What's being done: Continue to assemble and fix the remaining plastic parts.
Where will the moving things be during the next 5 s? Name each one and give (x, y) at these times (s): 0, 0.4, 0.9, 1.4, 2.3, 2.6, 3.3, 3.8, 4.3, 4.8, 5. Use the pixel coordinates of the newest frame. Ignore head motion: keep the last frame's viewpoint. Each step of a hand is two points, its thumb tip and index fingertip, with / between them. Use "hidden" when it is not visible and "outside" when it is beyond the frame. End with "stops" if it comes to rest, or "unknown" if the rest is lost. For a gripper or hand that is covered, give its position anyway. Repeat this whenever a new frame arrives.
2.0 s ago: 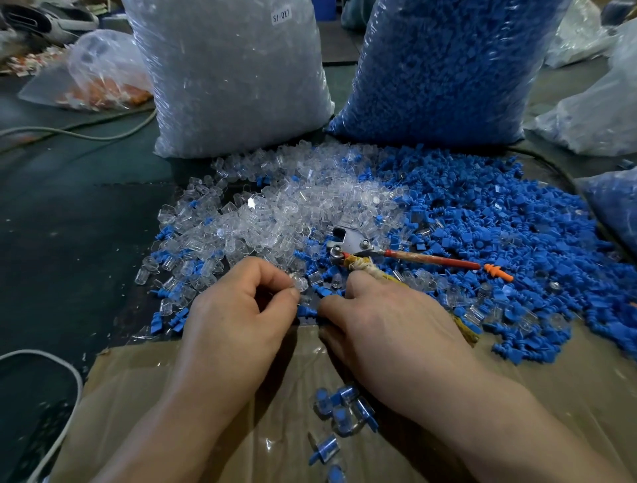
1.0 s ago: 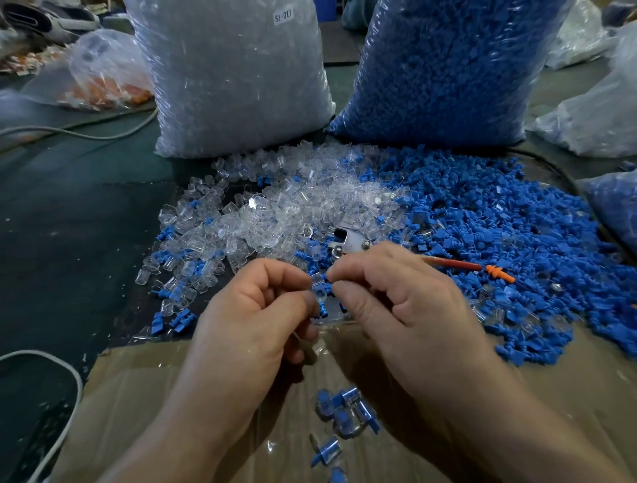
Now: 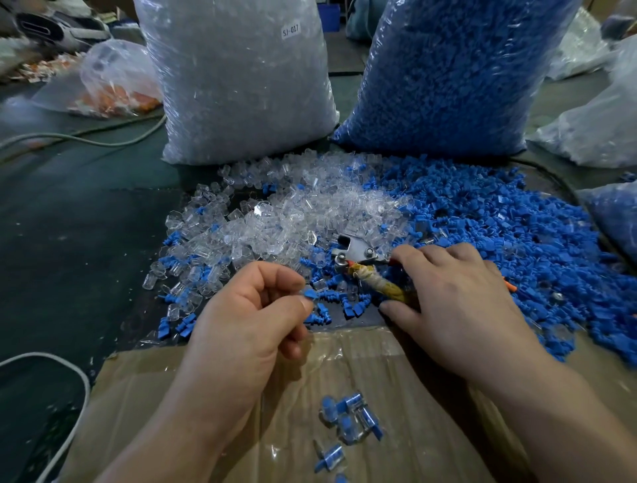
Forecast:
pliers with red and yellow handles: (374, 267) (360, 269) (347, 295) (358, 288) (382, 259) stops
small blue plastic part: (310, 295) (295, 275) (289, 283) (286, 274) (330, 294) (339, 299) (314, 391) stops
clear plastic cap: hidden hidden hidden hidden hidden hidden hidden hidden (306, 295) (309, 286) (304, 282)
left hand: (307, 306)/(311, 290) (292, 288)/(292, 273) (290, 297)/(295, 280) (287, 287)/(284, 271) (323, 289)/(326, 307) (338, 282)/(334, 329) (331, 335)/(315, 328) (332, 319)/(323, 283) (310, 296)/(304, 300) (303, 291)/(315, 277) (301, 289)/(308, 272)
right hand: (373, 299)/(388, 248) (374, 304)/(365, 259) (364, 331)/(346, 279) (365, 315)/(363, 278) (343, 295)/(346, 309) (345, 300)/(371, 327) (324, 327)/(355, 292) (321, 307)/(334, 289) (338, 297)/(352, 299) (346, 303)/(335, 296) (341, 288)/(351, 296)

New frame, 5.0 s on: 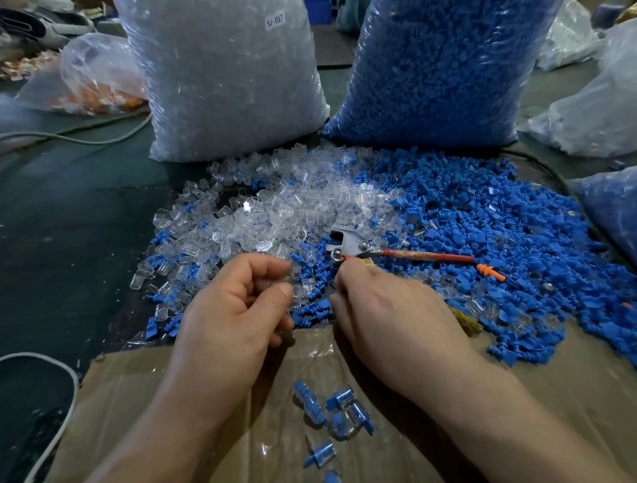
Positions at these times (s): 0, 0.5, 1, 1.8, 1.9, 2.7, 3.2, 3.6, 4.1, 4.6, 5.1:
pliers with red and yellow handles: (368, 255) (368, 255) (368, 255) (368, 255) (363, 260) (333, 276) (336, 291) (350, 275) (358, 254) stops
clear plastic cap: (291, 280) (297, 282) (306, 285) hidden hidden hidden hidden hidden hidden hidden hidden
small blue plastic part: hidden (333, 279) (314, 292) (308, 293) (301, 290) (281, 274) (278, 281) (266, 271) (315, 301) (316, 293) (299, 384)
left hand: (288, 287)/(294, 269) (288, 290)/(297, 275) (304, 291)/(309, 276) (309, 305)/(305, 289) (300, 302)/(300, 285) (273, 287)/(278, 272) (277, 294)/(281, 277) (261, 286)/(267, 271) (311, 300)/(320, 285) (309, 281)/(308, 310) (299, 365)/(301, 356)
right hand: (329, 285)/(339, 293) (331, 273)/(341, 282) (321, 292)/(308, 286) (342, 295)/(341, 231) (358, 291)/(373, 224) (350, 306)/(347, 266) (343, 320)/(338, 277) (352, 301)/(359, 258) (315, 305)/(328, 298) (315, 295)/(333, 316) (331, 307)/(366, 316)

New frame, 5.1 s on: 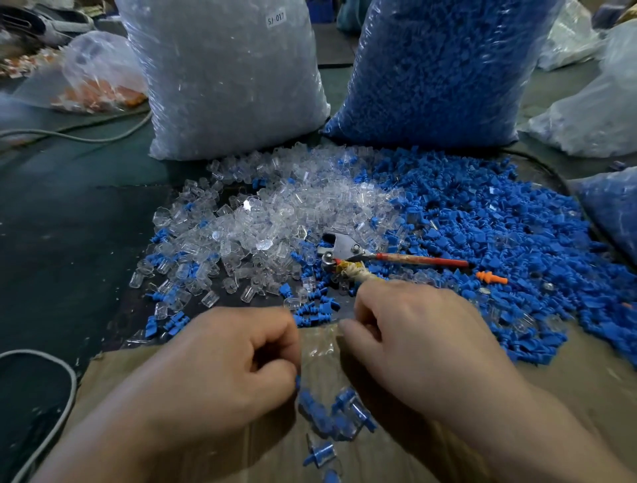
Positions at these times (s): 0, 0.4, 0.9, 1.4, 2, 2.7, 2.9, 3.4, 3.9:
small blue plastic part: (298, 383) (288, 397) stops
small blue plastic part: hidden hidden hidden hidden (320, 289) (318, 289) (310, 292) (313, 296) (299, 284)
left hand: (298, 365)/(300, 355) (311, 316)/(303, 255) (299, 308)/(301, 298) (320, 298)/(282, 289) (308, 305)/(312, 281) (313, 299)/(315, 288) (307, 298)/(313, 291) (311, 308)/(310, 291) (291, 290)/(296, 283)
right hand: (330, 306)/(365, 316) (292, 311)/(307, 261) (321, 294)/(326, 291) (331, 280)/(324, 273) (319, 289)/(315, 267) (318, 295)/(308, 282) (319, 298)/(301, 289) (331, 295)/(321, 259) (368, 280)/(376, 245)

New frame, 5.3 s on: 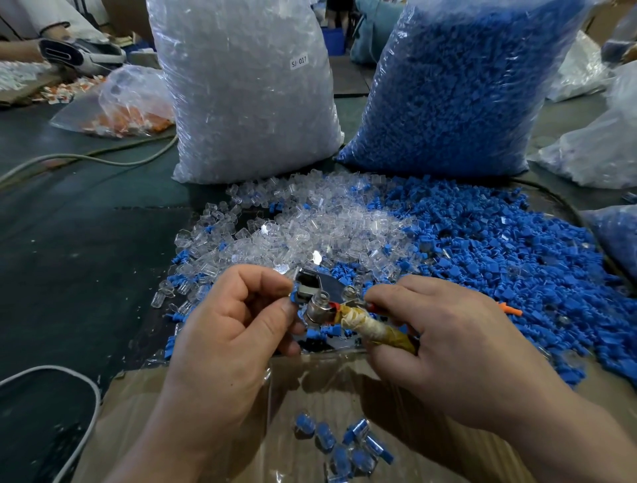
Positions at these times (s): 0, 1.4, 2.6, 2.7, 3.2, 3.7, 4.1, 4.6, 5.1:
pliers with red and yellow handles: (356, 312) (378, 280) stops
small blue plastic part: (294, 297) (337, 317) (311, 411) stops
clear plastic cap: hidden hidden hidden hidden (307, 329) (316, 305) (312, 298) (311, 306) (323, 315)
small blue plastic part: hidden hidden hidden hidden hidden hidden hidden (346, 306) (332, 318)
left hand: (290, 312)/(294, 295) (330, 301)/(325, 336) (324, 339)/(322, 314) (325, 338)/(322, 318) (316, 331)/(313, 318) (317, 314)/(322, 289) (306, 306)/(309, 299) (311, 321)/(309, 294) (324, 324)/(329, 312)
right hand: (372, 345)/(352, 309) (330, 324)/(349, 347) (326, 331)/(348, 331) (329, 330)/(351, 329) (343, 311)/(342, 310) (343, 311)/(347, 304) (351, 296)/(365, 305) (344, 316)/(341, 296) (338, 317)/(326, 312)

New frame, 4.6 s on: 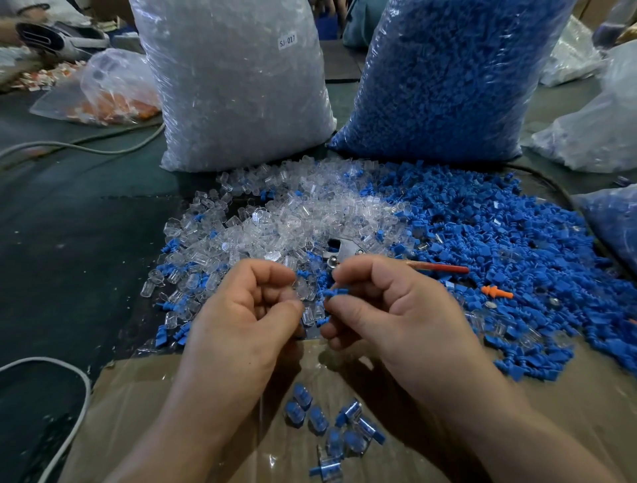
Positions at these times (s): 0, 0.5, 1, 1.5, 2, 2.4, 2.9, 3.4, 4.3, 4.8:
pliers with red and yellow handles: (356, 253) (356, 253) (356, 253) (368, 269) (335, 291) (337, 302) (350, 288) (358, 269) (366, 264) (366, 264)
clear plastic cap: (300, 293) (312, 301) hidden hidden hidden hidden hidden hidden hidden hidden
small blue plastic part: (334, 292) (320, 303) (304, 298) (295, 292) (272, 280) (276, 289) (267, 284) (314, 308) (304, 350) (297, 379)
left hand: (301, 307)/(297, 281) (314, 310)/(318, 298) (304, 314)/(301, 295) (299, 311)/(299, 290) (265, 293)/(270, 278) (268, 298)/(279, 287) (260, 298)/(270, 289) (306, 311)/(315, 296) (319, 384)/(311, 375) (317, 328)/(303, 293)
right hand: (333, 301)/(329, 282) (326, 303)/(314, 298) (348, 308)/(350, 244) (375, 295)/(389, 262) (363, 325)/(351, 276) (357, 333)/(344, 284) (365, 318)/(367, 273) (344, 296)/(356, 271) (340, 321)/(374, 352) (304, 318)/(324, 309)

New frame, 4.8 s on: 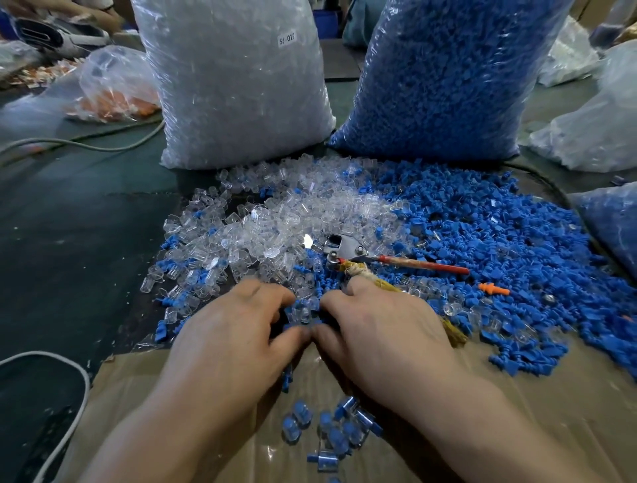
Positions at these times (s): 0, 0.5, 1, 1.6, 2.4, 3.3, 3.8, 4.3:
clear plastic cap: hidden hidden hidden hidden (301, 319) (311, 306) (313, 302) hidden
small blue plastic part: hidden hidden hidden hidden hidden (316, 300) (307, 295) (300, 292)
left hand: (315, 324)/(301, 289) (298, 301)/(298, 304) (283, 290)/(297, 278) (306, 287)/(289, 296) (316, 321)/(303, 302) (326, 315)/(318, 285) (313, 316)/(318, 292) (286, 298)/(296, 291)
right hand: (303, 314)/(323, 305) (324, 299)/(346, 312) (336, 295)/(330, 293) (324, 306)/(323, 306) (316, 306)/(321, 309) (317, 301)/(309, 300) (317, 308)/(306, 291) (365, 298)/(388, 250)

